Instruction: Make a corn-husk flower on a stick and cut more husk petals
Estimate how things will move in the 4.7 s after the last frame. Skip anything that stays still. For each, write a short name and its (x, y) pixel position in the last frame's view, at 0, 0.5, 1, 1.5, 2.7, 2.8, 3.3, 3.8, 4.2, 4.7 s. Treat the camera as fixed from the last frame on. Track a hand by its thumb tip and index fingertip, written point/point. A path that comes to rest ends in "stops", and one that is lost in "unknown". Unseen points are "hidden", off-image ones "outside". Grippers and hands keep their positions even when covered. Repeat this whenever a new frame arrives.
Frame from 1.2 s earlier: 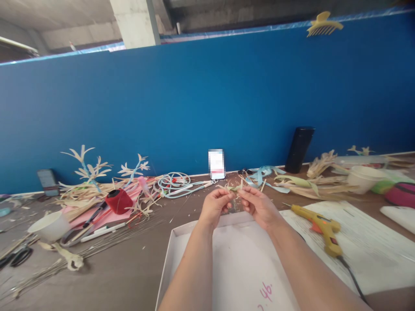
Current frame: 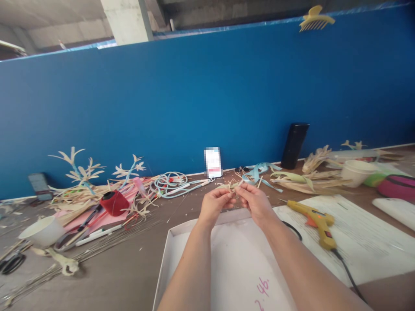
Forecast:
yellow hot glue gun: (317, 220) (317, 220) (317, 220) (317, 220) (323, 209) (321, 192) (243, 155) (246, 168) (238, 181) (236, 183)
small corn-husk flower: (233, 188) (233, 189) (232, 189) (230, 189) (229, 187) (227, 186) (212, 180) (212, 176) (215, 177) (215, 178)
left hand: (233, 194)/(233, 193) (234, 194)/(233, 193) (234, 194)/(233, 195) (233, 192)/(231, 193) (231, 191)/(229, 192) (228, 190)/(227, 191) (214, 183)/(214, 184) (215, 177)/(215, 179) stops
right hand: (237, 187)/(237, 192) (236, 187)/(238, 193) (235, 188)/(235, 191) (249, 179)/(249, 177) (322, 218)/(330, 221) (318, 209)/(322, 207) (234, 172)/(238, 160) (239, 182)/(239, 176) (231, 192)/(231, 188) (229, 192)/(231, 194)

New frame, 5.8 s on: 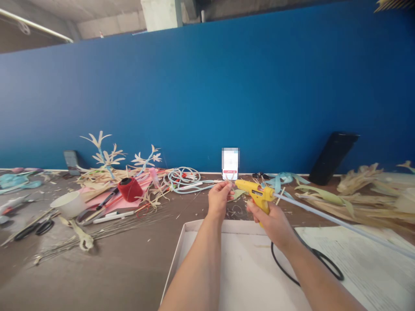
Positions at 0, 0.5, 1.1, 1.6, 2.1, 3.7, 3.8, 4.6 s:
yellow hot glue gun: (257, 194) (257, 194) (257, 193) (257, 194) (257, 194) hidden (352, 253) (352, 253)
small corn-husk flower: (231, 182) (232, 182) (232, 182) (232, 182) (232, 183) (231, 181) (231, 180) (243, 185)
left hand: (233, 183)/(232, 183) (233, 183)/(232, 183) (233, 183)/(232, 183) (233, 183)/(232, 183) (233, 183)/(232, 183) (234, 183)/(233, 183) (234, 184)/(233, 184) (245, 189)/(243, 190)

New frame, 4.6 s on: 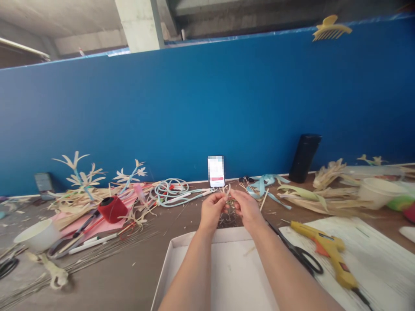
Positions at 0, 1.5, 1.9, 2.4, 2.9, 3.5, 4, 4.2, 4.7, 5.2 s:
small corn-husk flower: (227, 192) (231, 194) stops
right hand: (231, 189)/(229, 192) (233, 194)/(232, 197) (233, 193)/(233, 197) (233, 193)/(232, 196) (235, 190)/(236, 192) (243, 185)/(233, 190) (236, 190)/(234, 185) stops

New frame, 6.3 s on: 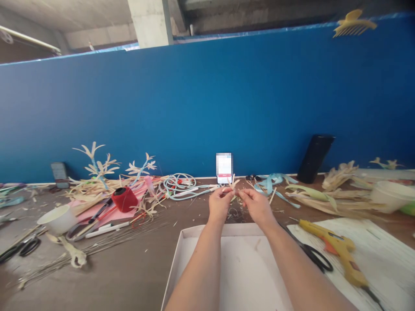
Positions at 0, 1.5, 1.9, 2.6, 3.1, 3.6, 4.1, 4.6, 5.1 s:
small corn-husk flower: (234, 188) (239, 185) (238, 184) (243, 186) (243, 187) (237, 190) (238, 190) stops
left hand: (234, 192)/(233, 191) (235, 193)/(235, 190) (241, 199)/(242, 204) (238, 200)/(242, 203) (230, 195)/(231, 187) (233, 189)/(232, 192) (231, 189)/(229, 195) (230, 189)/(229, 195) (233, 187)/(235, 183)

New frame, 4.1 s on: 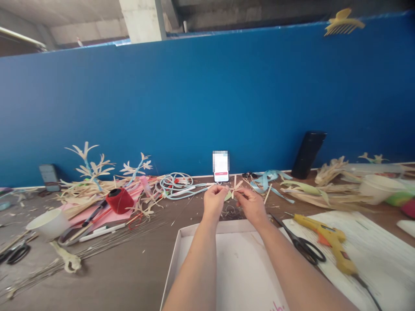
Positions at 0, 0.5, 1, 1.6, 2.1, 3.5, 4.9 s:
small corn-husk flower: (235, 187) (234, 187) (237, 186) (238, 185) (243, 183) stops
left hand: (228, 187)/(226, 193) (227, 187)/(227, 192) (230, 185)/(232, 181) (236, 188)/(236, 183) (240, 191)/(243, 189) (242, 193)/(245, 192) (235, 185)/(240, 194)
right hand: (234, 191)/(232, 193) (234, 191)/(232, 193) (238, 190)/(236, 188) (240, 190)/(237, 188) (242, 189)/(241, 188) (244, 188)/(243, 188) (244, 188)/(241, 185)

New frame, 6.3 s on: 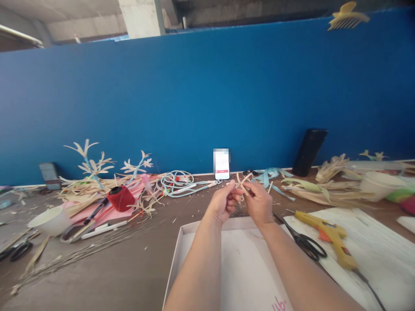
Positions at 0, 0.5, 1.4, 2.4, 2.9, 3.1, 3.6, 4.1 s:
left hand: (234, 181)/(243, 192) (237, 185)/(240, 192) (240, 194)/(238, 197) (241, 195)/(239, 198) unknown

